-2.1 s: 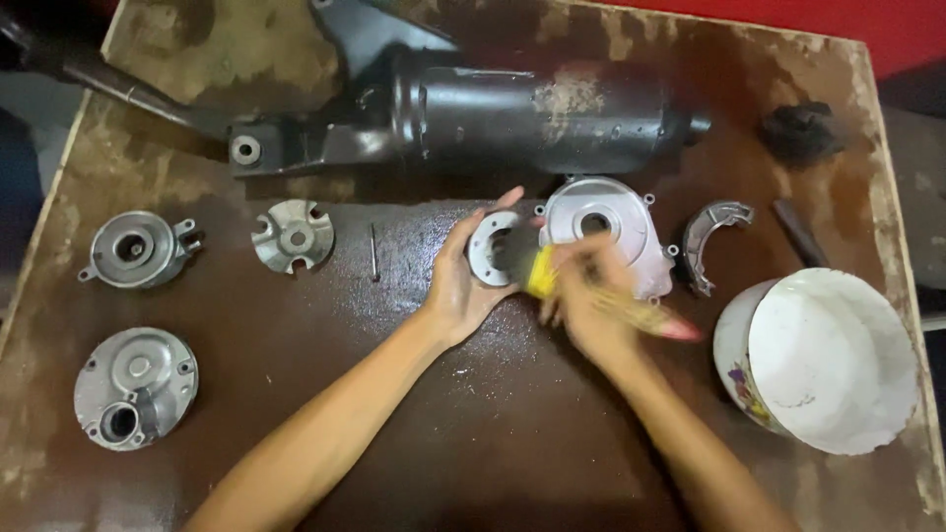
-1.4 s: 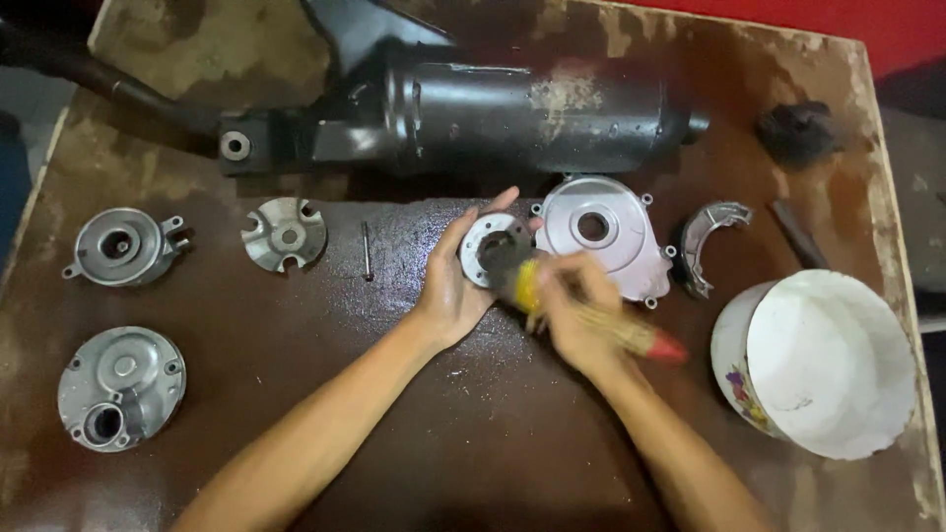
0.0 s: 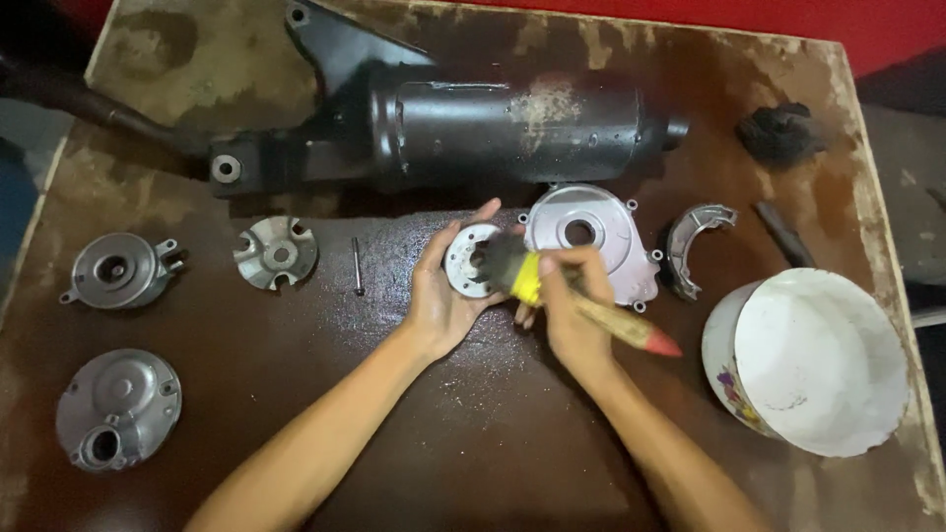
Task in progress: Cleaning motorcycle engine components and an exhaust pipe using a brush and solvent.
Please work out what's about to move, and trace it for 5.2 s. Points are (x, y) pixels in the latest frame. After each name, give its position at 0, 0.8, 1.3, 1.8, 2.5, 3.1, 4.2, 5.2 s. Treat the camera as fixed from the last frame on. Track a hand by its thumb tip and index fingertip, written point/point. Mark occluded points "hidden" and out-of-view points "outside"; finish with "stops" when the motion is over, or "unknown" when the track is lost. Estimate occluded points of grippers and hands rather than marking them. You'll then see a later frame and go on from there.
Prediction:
yellow paintbrush with red tip: (576, 301) (557, 326) (573, 302) (585, 301) (561, 313) (577, 303) (553, 328) (564, 337)
left hand: (450, 220)/(498, 202) (452, 222)/(499, 203) (455, 224)/(503, 208) (451, 218)/(497, 202) (448, 221)/(497, 204) (442, 217)/(489, 198) (438, 219)/(493, 202) (413, 222)/(489, 236)
right hand: (546, 264)/(546, 258) (515, 290)/(515, 285) (522, 282)/(525, 275) (530, 279)/(530, 279) (510, 290)/(514, 281) (546, 262)/(545, 258) (511, 299)/(517, 296) (522, 310)/(530, 295)

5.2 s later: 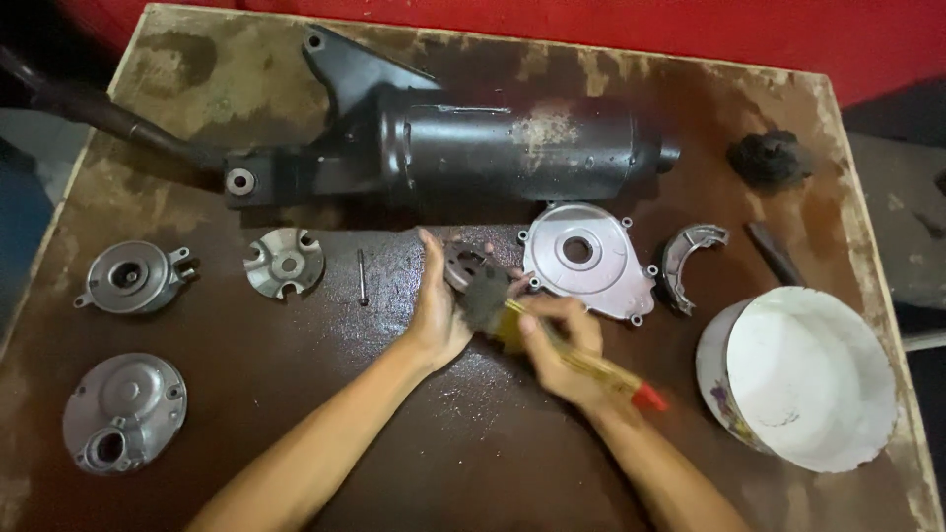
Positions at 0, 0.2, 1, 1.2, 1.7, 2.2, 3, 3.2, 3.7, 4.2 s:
yellow paintbrush with red tip: (562, 350) (556, 355) (575, 318) (583, 314) (580, 315) (575, 310) (566, 324) (579, 311) stops
small round metal disc with centre hole: (470, 270) (472, 273) (491, 270) (491, 275) (497, 277) (480, 272) stops
left hand: (417, 238)/(490, 253) (416, 245)/(503, 250) (459, 242)/(507, 223) (460, 245)/(509, 237) (465, 249)/(516, 244) (447, 235)/(497, 220) stops
right hand: (521, 324)/(529, 310) (526, 323)/(537, 312) (550, 281)/(554, 275) (543, 288)/(544, 286) (544, 292)/(546, 290) (538, 281)/(540, 281) (548, 277)/(549, 273) (546, 276)/(547, 277) (534, 287)/(540, 281) (537, 279)/(540, 281)

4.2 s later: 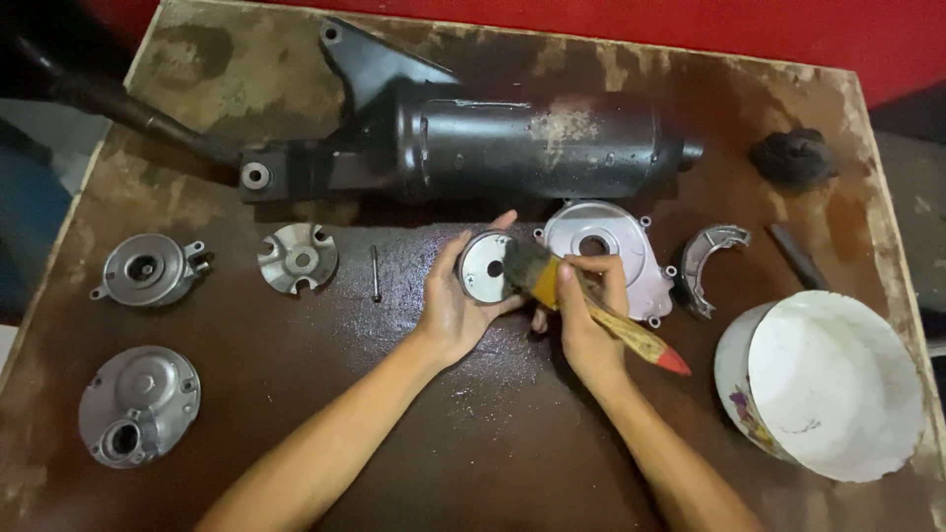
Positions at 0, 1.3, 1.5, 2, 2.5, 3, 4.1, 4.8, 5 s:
yellow paintbrush with red tip: (591, 312) (585, 324) (590, 318) (808, 286) (774, 146) (761, 150) (644, 338) (828, 402) (619, 341)
small round metal disc with centre hole: (494, 267) (496, 273) (491, 265) (658, 244) (731, 187) (736, 176) (727, 189) stops
metal plate with three notches: (299, 259) (299, 259) (299, 259) (299, 259) (299, 259) (299, 259) (403, 307) (533, 286) (525, 294)
left hand: (465, 231)/(513, 215) (472, 238)/(517, 220) (483, 236)/(501, 216) (667, 202)/(650, 204) (740, 166)/(758, 167) (744, 185)/(728, 154) (385, 265)/(437, 252) (509, 245)/(555, 241) (498, 256)/(546, 244)
right hand: (552, 276)/(555, 278) (565, 278)/(568, 274) (555, 283)/(558, 280) (757, 255)/(760, 242) (769, 179)/(752, 165) (734, 180)/(730, 159) (576, 300)/(587, 279) (769, 334)/(774, 326) (573, 308)/(578, 298)

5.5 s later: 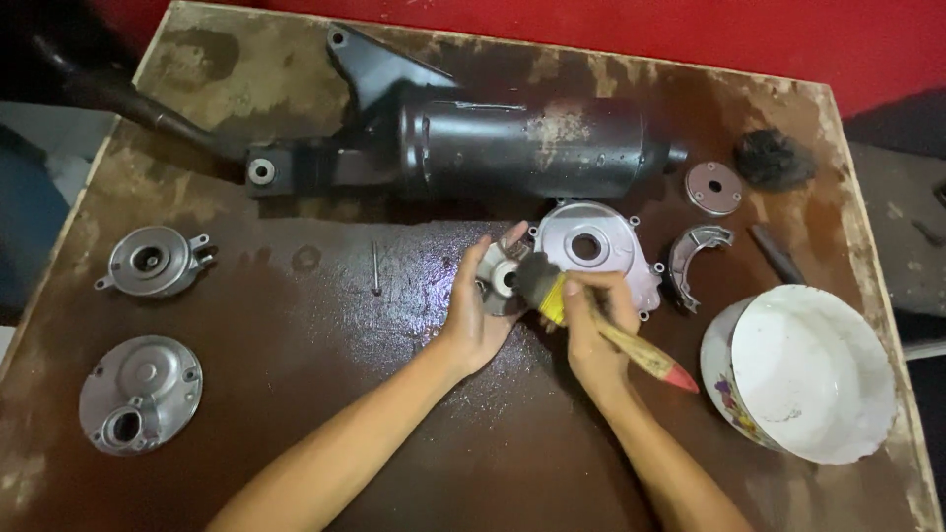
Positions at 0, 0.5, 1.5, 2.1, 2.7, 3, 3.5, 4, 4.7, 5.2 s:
yellow paintbrush with red tip: (600, 325) (602, 326) (588, 335) (597, 329) (584, 342) (579, 343) (578, 337) (574, 341) (574, 348) (573, 333)
right hand: (562, 298)/(563, 297) (564, 291)/(567, 290) (559, 296)/(563, 289) (565, 284)/(566, 279) (557, 290)/(563, 289) (552, 294)/(559, 295) (552, 293)/(553, 288) (542, 300)/(550, 298) (549, 300)/(560, 293) (547, 294)/(558, 282)

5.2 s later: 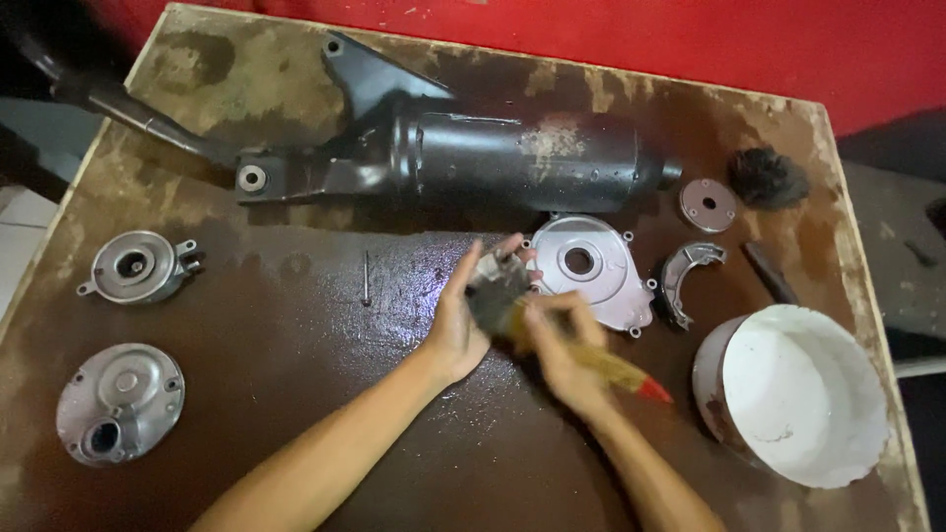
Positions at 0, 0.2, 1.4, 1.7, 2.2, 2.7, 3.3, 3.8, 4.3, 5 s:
yellow paintbrush with red tip: (566, 349) (566, 355) (567, 366) (561, 359) (565, 358) (563, 358) (588, 327) (592, 330) (595, 328) (584, 346)
left hand: (473, 244)/(522, 241) (449, 240)/(508, 235) (453, 243)/(509, 244) (451, 239)/(501, 242) (452, 236)/(509, 236) (454, 237)/(510, 237) (460, 237)/(511, 235) (465, 237)/(521, 234) (465, 239)/(526, 237) (446, 237)/(509, 231)
right hand: (541, 308)/(552, 296) (541, 313)/(549, 306) (538, 317)/(545, 307) (536, 318)/(543, 312) (536, 318)/(546, 311) (536, 317)/(544, 313) (547, 302)/(556, 296) stops

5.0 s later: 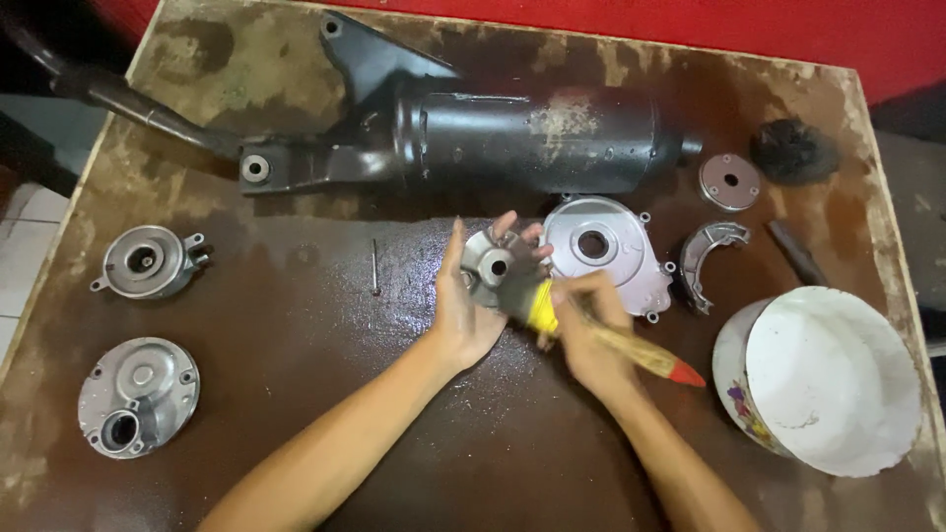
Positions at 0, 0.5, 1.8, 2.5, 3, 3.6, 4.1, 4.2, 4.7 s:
yellow paintbrush with red tip: (596, 332) (592, 330) (613, 312) (593, 331) (589, 335) (604, 323) (595, 336) (578, 349) (583, 339)
metal plate with three notches: (497, 266) (501, 270) (497, 267) (501, 269) (507, 271) (513, 280) (509, 274) (513, 279) (507, 272)
left hand: (451, 223)/(517, 215) (455, 227)/(524, 220) (455, 222)/(517, 211) (462, 225)/(523, 217) (477, 230)/(531, 222) (497, 239)/(543, 231) (481, 231)/(537, 224) (485, 233)/(544, 231) (460, 222)/(530, 225)

